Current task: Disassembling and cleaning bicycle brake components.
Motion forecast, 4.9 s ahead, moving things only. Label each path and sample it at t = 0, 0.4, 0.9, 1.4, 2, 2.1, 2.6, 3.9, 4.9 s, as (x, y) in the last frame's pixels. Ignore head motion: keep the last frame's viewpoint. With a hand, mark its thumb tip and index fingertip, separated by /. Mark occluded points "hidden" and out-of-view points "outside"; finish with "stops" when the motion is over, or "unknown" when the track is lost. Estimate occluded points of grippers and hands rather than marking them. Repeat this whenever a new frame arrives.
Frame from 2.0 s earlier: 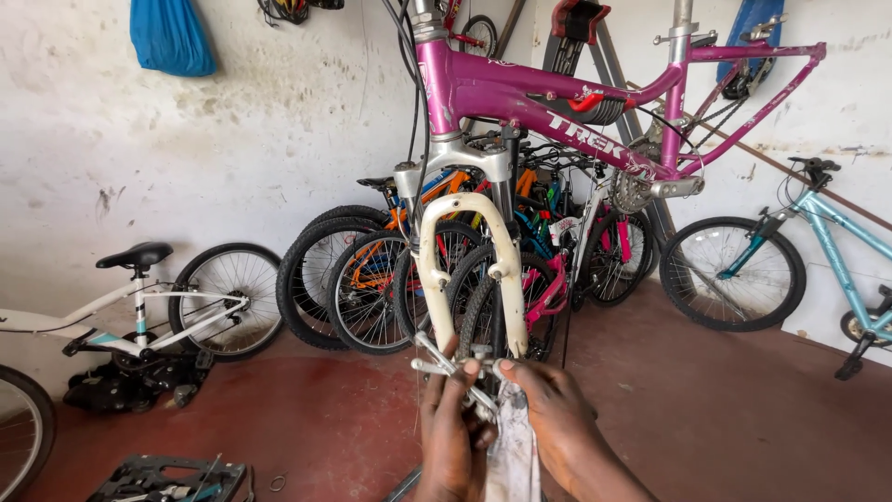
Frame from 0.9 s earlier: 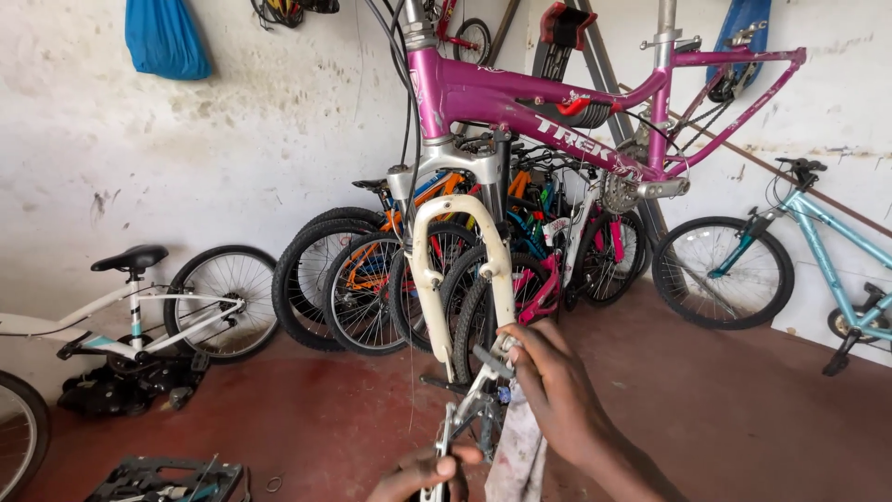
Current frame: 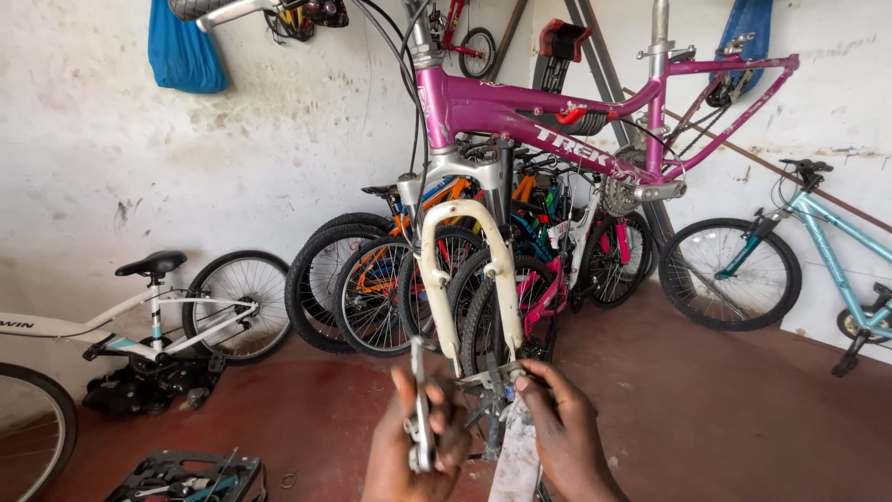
silver V-brake arms with pads: (453, 402) (494, 428) (494, 442) (489, 437) (471, 443) (466, 448) (461, 459) outside outside
dirty white rag: (517, 453) (566, 485) outside outside outside outside outside outside outside
left hand: (386, 378)/(430, 398) (444, 386)/(463, 423) (478, 407)/(507, 402) (458, 393)/(490, 418) (452, 396)/(476, 420) (444, 401)/(481, 432) (449, 423)/(471, 455) outside (467, 497)/outside
right hand: (524, 390)/(519, 370) (537, 408)/(513, 389) (536, 418)/(529, 389) (539, 426)/(529, 394) (521, 419)/(528, 427) (512, 411)/(508, 424) (506, 437)/(500, 435) outside outside

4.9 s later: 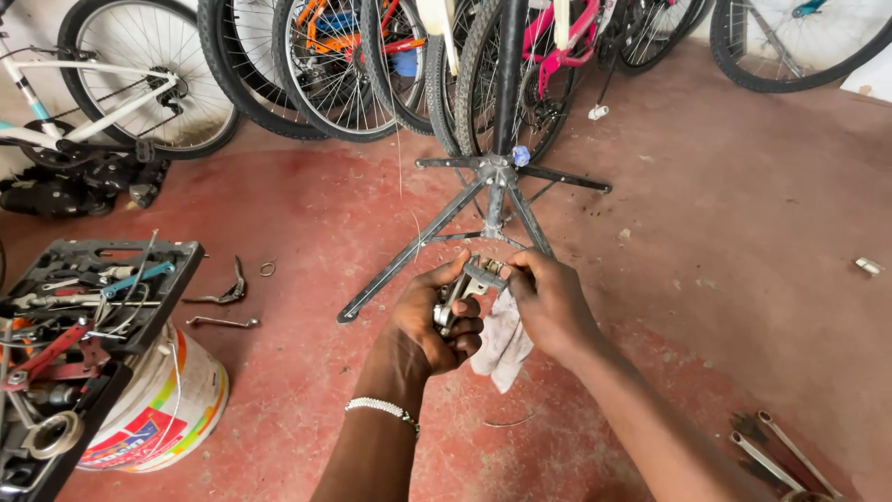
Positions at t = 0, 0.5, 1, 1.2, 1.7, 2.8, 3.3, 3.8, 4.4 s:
silver V-brake arms with pads: (467, 289) (473, 282) (470, 286) (469, 286) (467, 271) (468, 249) (470, 243) (479, 259) (476, 255)
dirty white rag: (503, 342) (500, 365) (511, 333) (518, 361) (513, 331) (524, 368) (510, 353) (524, 352) (538, 345)
left hand: (464, 246)/(451, 289) (470, 239)/(457, 287) (462, 248)/(482, 275) (462, 246)/(484, 280) (445, 237)/(465, 252) (438, 234)/(464, 228) (426, 225)/(466, 237) (464, 244)/(494, 236) (468, 245)/(486, 246)
right hand: (512, 272)/(505, 271) (511, 269)/(513, 271) (518, 280)/(515, 270) (517, 273)/(507, 278) (540, 262)/(532, 250) (481, 292)/(489, 280) (498, 263)/(484, 252) (507, 265)/(497, 256) (508, 256)/(520, 240)

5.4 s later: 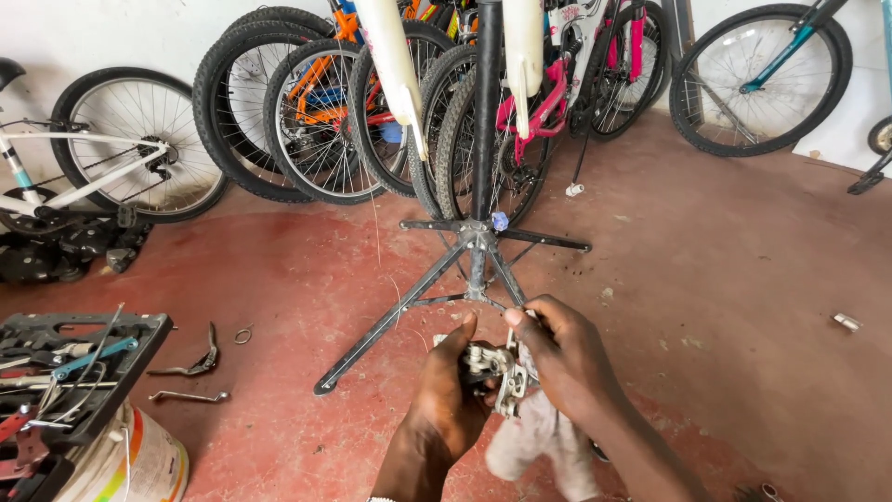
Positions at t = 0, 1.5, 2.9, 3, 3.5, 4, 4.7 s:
silver V-brake arms with pads: (495, 370) (471, 338) (503, 328) (507, 331) (536, 336) (480, 318) (443, 344)
dirty white rag: (539, 439) (523, 424) (517, 422) (514, 422) (551, 415) (519, 425) (510, 408)
left hand: (465, 319)/(483, 344) (383, 310)/(474, 317) (444, 322)/(456, 323) (457, 321)/(466, 326) (524, 354)/(528, 377) (471, 322)/(492, 333) (420, 321)/(441, 326)
right hand: (512, 321)/(516, 336) (497, 328)/(481, 323) (560, 332)/(540, 336) (562, 335)/(544, 343) (575, 311)/(541, 322) (529, 312)/(516, 306) (517, 345)/(500, 333)

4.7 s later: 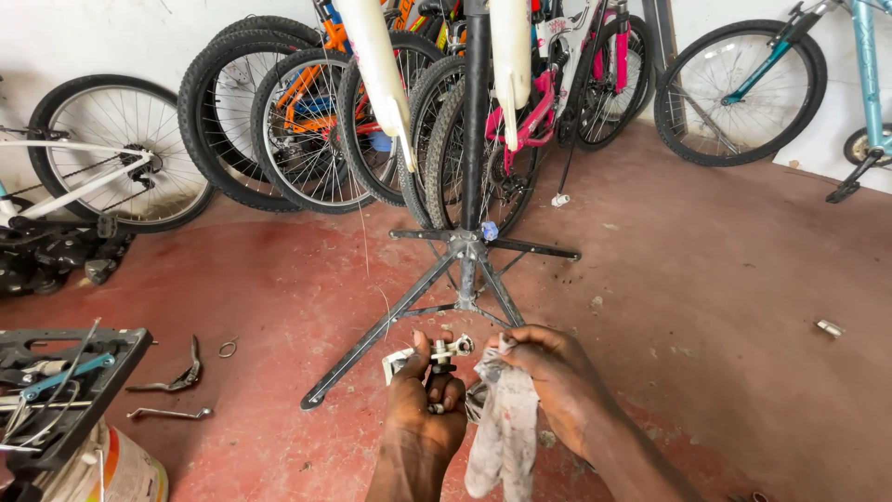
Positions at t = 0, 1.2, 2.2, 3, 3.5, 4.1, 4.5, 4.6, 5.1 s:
silver V-brake arms with pads: (435, 357) (442, 355) (446, 345) (432, 341) (439, 342) (427, 343) (414, 344) (419, 345) (441, 342)
dirty white rag: (503, 423) (483, 439) (483, 444) (497, 417) (478, 420) (492, 416) (477, 388) (471, 384) (489, 430)
left hand: (411, 334)/(433, 339) (446, 333)/(440, 348) (459, 329)/(450, 341) (434, 326)/(426, 330) (453, 322)/(443, 330) (425, 318)/(417, 334) (412, 320)/(411, 342) (422, 321)/(423, 335) (454, 325)/(443, 337)
right hand: (509, 357)/(493, 345) (485, 375)/(483, 380) (497, 353)/(501, 363) (479, 359)/(478, 341) (491, 371)/(491, 358) (507, 345)/(510, 327) (478, 351)/(460, 339) (479, 357)/(467, 341) (488, 362)/(487, 361)

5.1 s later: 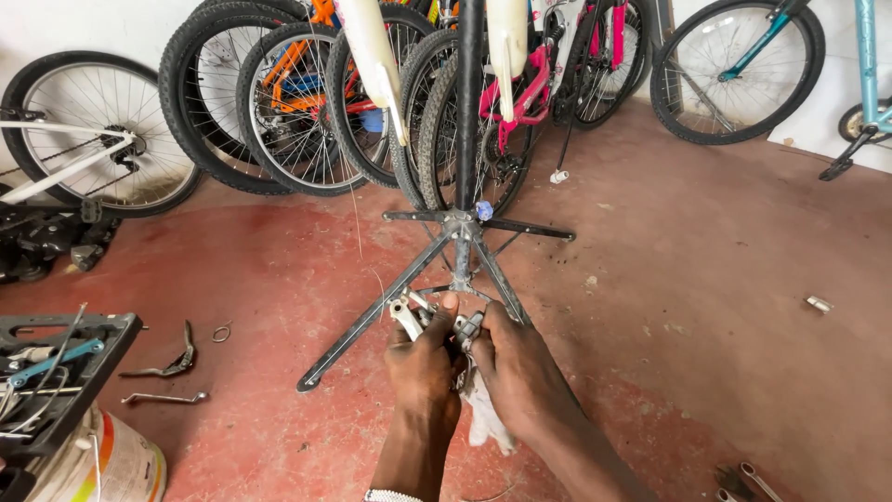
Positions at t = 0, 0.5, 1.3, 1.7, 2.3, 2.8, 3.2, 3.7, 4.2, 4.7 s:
silver V-brake arms with pads: (435, 322) (431, 325) (430, 332) (416, 333) (426, 335) (413, 334) (418, 334) (419, 322) (414, 323) (407, 316)
dirty white rag: (484, 409) (475, 396) (465, 379) (471, 409) (478, 428) (448, 368) (460, 404) (460, 405) (468, 372) (482, 387)
left hand: (448, 304)/(437, 317) (416, 313)/(422, 301) (419, 317)/(433, 322) (408, 321)/(423, 327) (425, 326)/(436, 326) (408, 320)/(426, 321) (409, 318)/(423, 322) (410, 295)/(424, 308) (403, 305)/(420, 303) (397, 291)/(413, 293)
right hand: (483, 342)/(482, 341) (503, 323)/(492, 318) (475, 342)/(474, 342) (450, 344)/(444, 340) (471, 319)/(467, 346) (444, 358)/(446, 350) (454, 345)/(457, 337) (483, 312)/(472, 323) (453, 336)/(457, 334) (487, 322)/(487, 311)

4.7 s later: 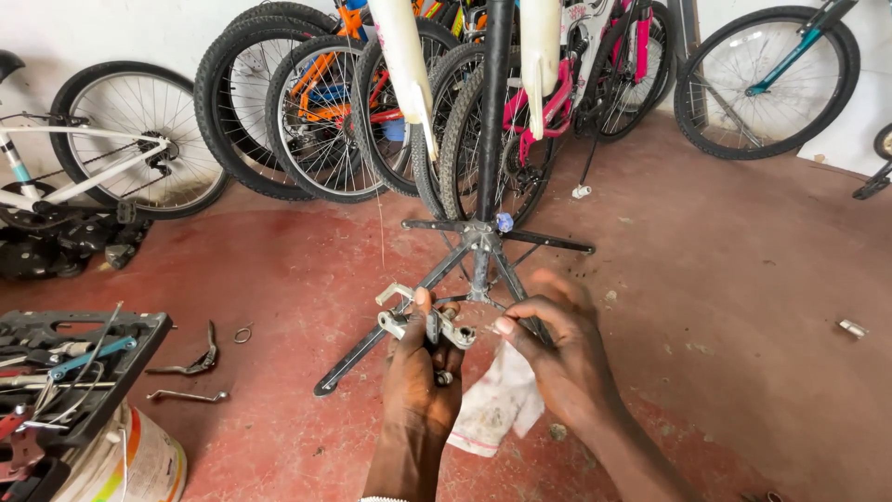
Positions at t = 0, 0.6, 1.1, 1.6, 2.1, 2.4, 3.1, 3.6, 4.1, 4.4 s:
silver V-brake arms with pads: (426, 323) (428, 320) (434, 324) (440, 325) (433, 328) (430, 334) (431, 340) (430, 338) (436, 338) (442, 338)
dirty white rag: (499, 397) (508, 431) (494, 431) (489, 440) (475, 433) (477, 385) (471, 434) (464, 384) (476, 453) (478, 436)
left hand: (417, 299)/(432, 301) (435, 298)/(430, 299) (454, 301)/(448, 298) (465, 310)/(457, 297) (441, 310)/(444, 310) (423, 304)/(440, 312) (430, 315)/(436, 316) (427, 306)/(434, 308) (440, 314)/(441, 318) (461, 324)/(461, 338)
right hand: (505, 332)/(505, 322) (490, 346)/(481, 334) (493, 359)/(490, 351) (492, 362)/(484, 361) (486, 353)/(488, 346) (479, 369)/(479, 349) (485, 352)/(475, 360) (477, 366)/(479, 353) (482, 358)/(479, 363) (502, 358)/(491, 363)

